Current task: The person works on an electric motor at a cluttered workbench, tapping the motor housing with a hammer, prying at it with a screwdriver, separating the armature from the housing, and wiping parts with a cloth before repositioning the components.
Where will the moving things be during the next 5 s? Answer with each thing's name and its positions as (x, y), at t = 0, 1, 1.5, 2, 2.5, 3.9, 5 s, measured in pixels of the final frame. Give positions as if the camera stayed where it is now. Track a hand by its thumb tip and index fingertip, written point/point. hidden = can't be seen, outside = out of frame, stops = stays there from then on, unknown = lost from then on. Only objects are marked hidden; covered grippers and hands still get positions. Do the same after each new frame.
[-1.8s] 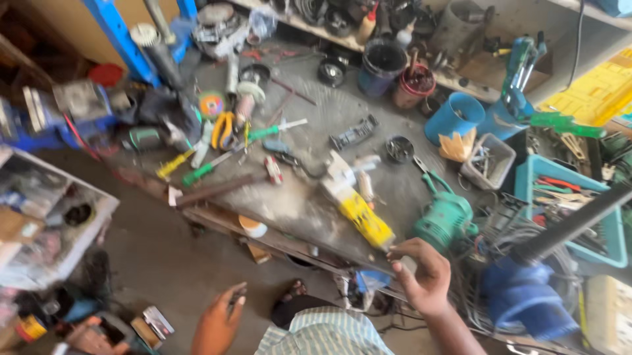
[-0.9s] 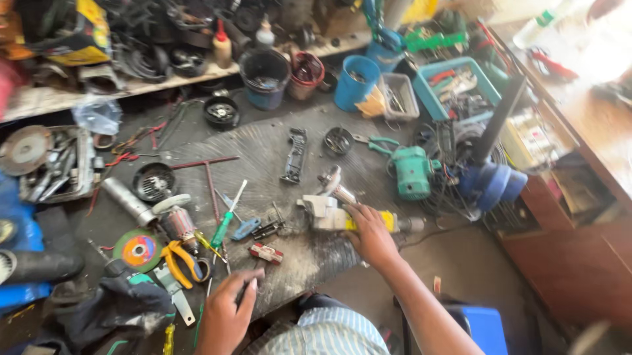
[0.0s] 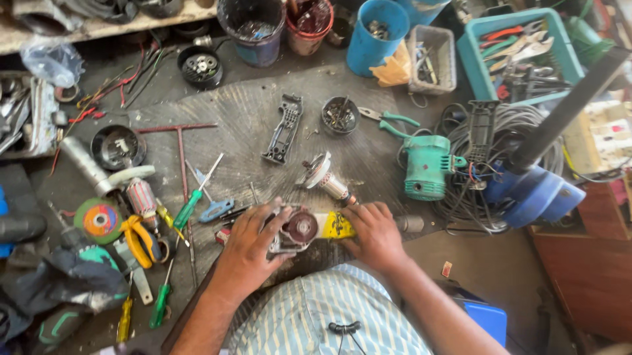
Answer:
yellow power tool body with metal gear housing: (334, 226) (326, 233) (326, 233) (326, 233) hidden (329, 233) (329, 239)
armature with white fan and metal end plate: (329, 180) (322, 180) (331, 185) (304, 223) hidden (288, 242) (280, 256)
left hand: (289, 258)/(288, 209) (280, 268)/(277, 226) (276, 266)/(266, 222) (302, 254)/(277, 162) (316, 269)/(286, 199) (300, 265)/(273, 194) (275, 279)/(278, 213)
right hand: (340, 244)/(344, 211) (322, 207)/(335, 178) (337, 205)/(335, 181) (334, 239)/(323, 212) (283, 236)/(297, 214) (309, 264)/(307, 204) (303, 249)/(302, 227)

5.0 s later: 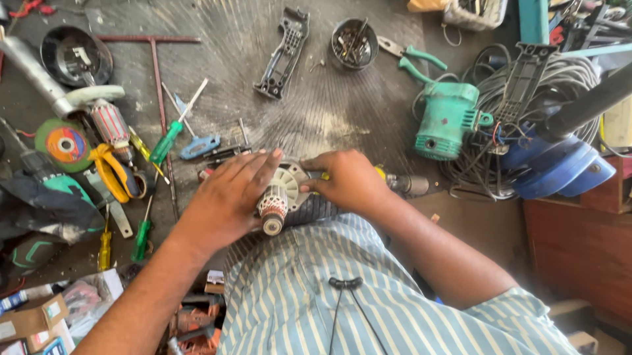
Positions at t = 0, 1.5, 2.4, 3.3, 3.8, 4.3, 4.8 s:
armature with white fan and metal end plate: (278, 197) (270, 187) (273, 185) (274, 188) (273, 188) (273, 185) (278, 186)
red-headed hammer with wooden handle: hidden (202, 268) (345, 205) (346, 204) (345, 204) (364, 121) (364, 122)
left hand: (272, 219)/(279, 149) (213, 274)/(200, 277) (277, 217)/(246, 133) (280, 217)/(255, 130) (279, 218)/(260, 133) (265, 218)/(254, 143) (265, 218)/(260, 150)
right hand: (303, 190)/(305, 167) (334, 291)/(320, 237) (350, 219)/(354, 195) (347, 216)/(353, 188) (346, 217)/(351, 191) (369, 138)/(374, 99) (295, 213)/(296, 153)

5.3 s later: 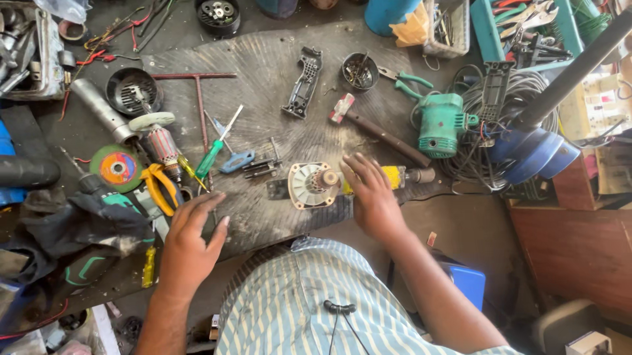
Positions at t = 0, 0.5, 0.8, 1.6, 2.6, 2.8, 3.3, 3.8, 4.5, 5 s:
red-headed hammer with wooden handle: (373, 129) (373, 129) (373, 129) (373, 129) (367, 126) (377, 117) (386, 158) (372, 161) (370, 170) (389, 165)
dark cloth rag: (91, 225) (72, 220) (236, 247) (283, 197) (238, 188) stops
left hand: (227, 220)/(220, 196) (112, 221)/(90, 210) (240, 291)/(235, 265) (290, 194)/(283, 183) (311, 219)/(302, 147) (312, 221)/(304, 155) (312, 218)/(292, 142) (312, 218)/(290, 142) (312, 217)/(291, 139) (313, 220)/(297, 139)
right hand: (362, 198)/(344, 167) (349, 228)/(346, 216) (266, 305)/(246, 272) (331, 210)/(343, 161) (371, 140)/(372, 119) (385, 136)/(387, 112) (400, 174)/(388, 145) (394, 174)/(386, 149) (399, 184)/(393, 159) (391, 187)/(395, 163)

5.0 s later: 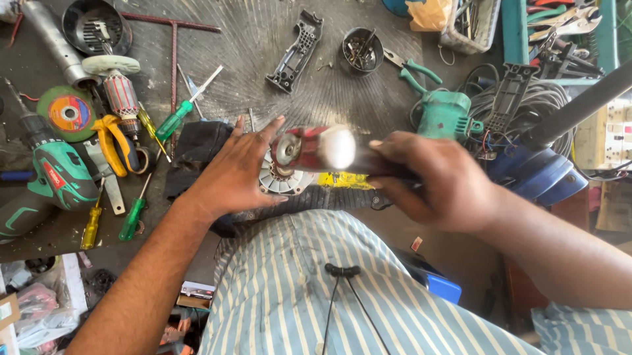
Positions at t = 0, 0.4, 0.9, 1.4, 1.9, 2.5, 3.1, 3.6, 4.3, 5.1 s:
yellow power tool body with metal gear housing: (324, 177) (323, 178) (326, 174) (340, 177) (340, 177) (340, 177) (333, 176) (345, 175) stops
armature with white fan and metal end plate: (282, 170) (283, 169) (285, 170) (283, 168) (283, 168) (308, 184) (280, 172) (279, 172) (281, 169) (284, 169)
red-headed hammer with wooden handle: (365, 160) (340, 168) (375, 158) (370, 176) (345, 213) (364, 141) (366, 127) stops
dark cloth rag: (197, 156) (197, 156) (197, 156) (212, 148) (207, 230) (306, 160) (227, 155) (206, 144) stops
left hand: (283, 206)/(277, 114) (282, 206)/(276, 111) (282, 206)/(276, 110) (256, 214)/(241, 132) (212, 247)/(202, 229) (312, 145)/(295, 149) (261, 181)/(265, 134) (275, 188)/(290, 160) (303, 147)/(292, 161) (306, 144)/(295, 159)
right hand: (365, 186)/(374, 159) (371, 192)/(371, 162) (398, 185)/(412, 152) (395, 203)/(389, 186) (361, 236)/(345, 229) (362, 158)/(375, 138) (311, 156)/(312, 121) (286, 205)/(310, 123) (287, 201)/(307, 128) (288, 202)/(306, 130)

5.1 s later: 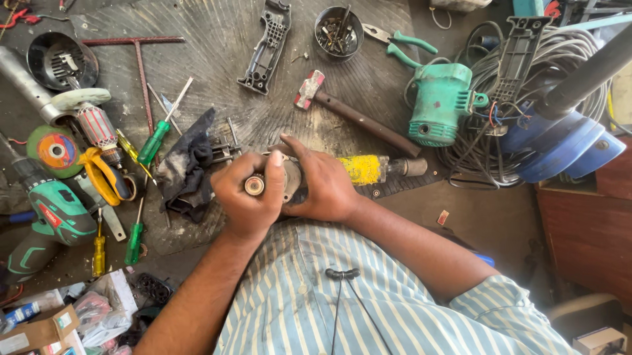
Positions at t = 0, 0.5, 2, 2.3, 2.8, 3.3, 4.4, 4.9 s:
yellow power tool body with metal gear housing: (334, 172) (333, 173) (330, 175) (324, 173) (313, 166) (302, 174) (308, 168) (310, 166)
armature with white fan and metal end plate: (262, 180) (259, 181) (261, 176) (270, 158) (276, 117) (273, 106) (271, 101) (268, 92)
left hand: (281, 150)/(273, 167) (275, 160)/(269, 176) (274, 217)/(236, 136) (272, 201)/(246, 140) (274, 179)/(255, 119) (268, 170)/(265, 116) (266, 152)/(261, 114) (262, 140)/(262, 117)
right hand: (281, 207)/(287, 130) (280, 207)/(285, 133) (280, 206)/(283, 119) (287, 201)/(286, 111) (290, 178)/(295, 89) (277, 170)/(284, 79) (282, 159)/(285, 81) (279, 149)/(283, 75)

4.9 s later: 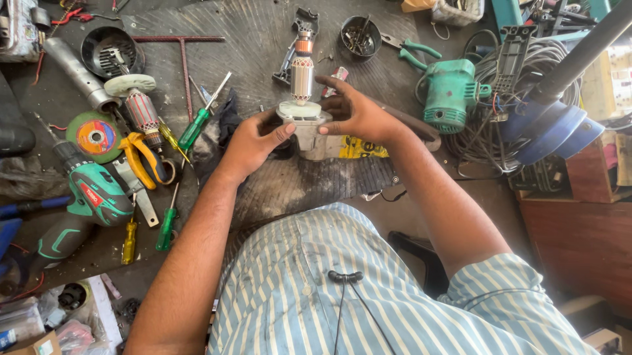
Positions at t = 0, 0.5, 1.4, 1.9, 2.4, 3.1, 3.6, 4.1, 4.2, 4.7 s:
armature with white fan and metal end plate: (302, 83) (300, 80) (302, 81) (303, 81) (296, 100) (289, 107) (288, 112) stops
green-handled flat screwdriver with broad blade: (204, 112) (204, 112) (204, 112) (204, 112) (205, 113) (256, 127) (279, 123) (281, 137) (280, 143) (284, 132)
left hand: (297, 124)/(291, 109) (294, 116)/(296, 109) (299, 121)/(292, 101) (302, 121)/(288, 99) (209, 130)/(190, 115) (256, 146)/(249, 122) (267, 149)/(259, 151) (265, 165)/(267, 160) (268, 169)/(270, 163) (276, 157)/(276, 157)
right hand: (312, 133)/(313, 70) (310, 129)/(306, 68) (311, 133)/(309, 68) (311, 135)/(314, 70) (305, 165)/(317, 86) (307, 176)/(317, 128) (307, 176)/(315, 133) (306, 178)/(314, 137) stops

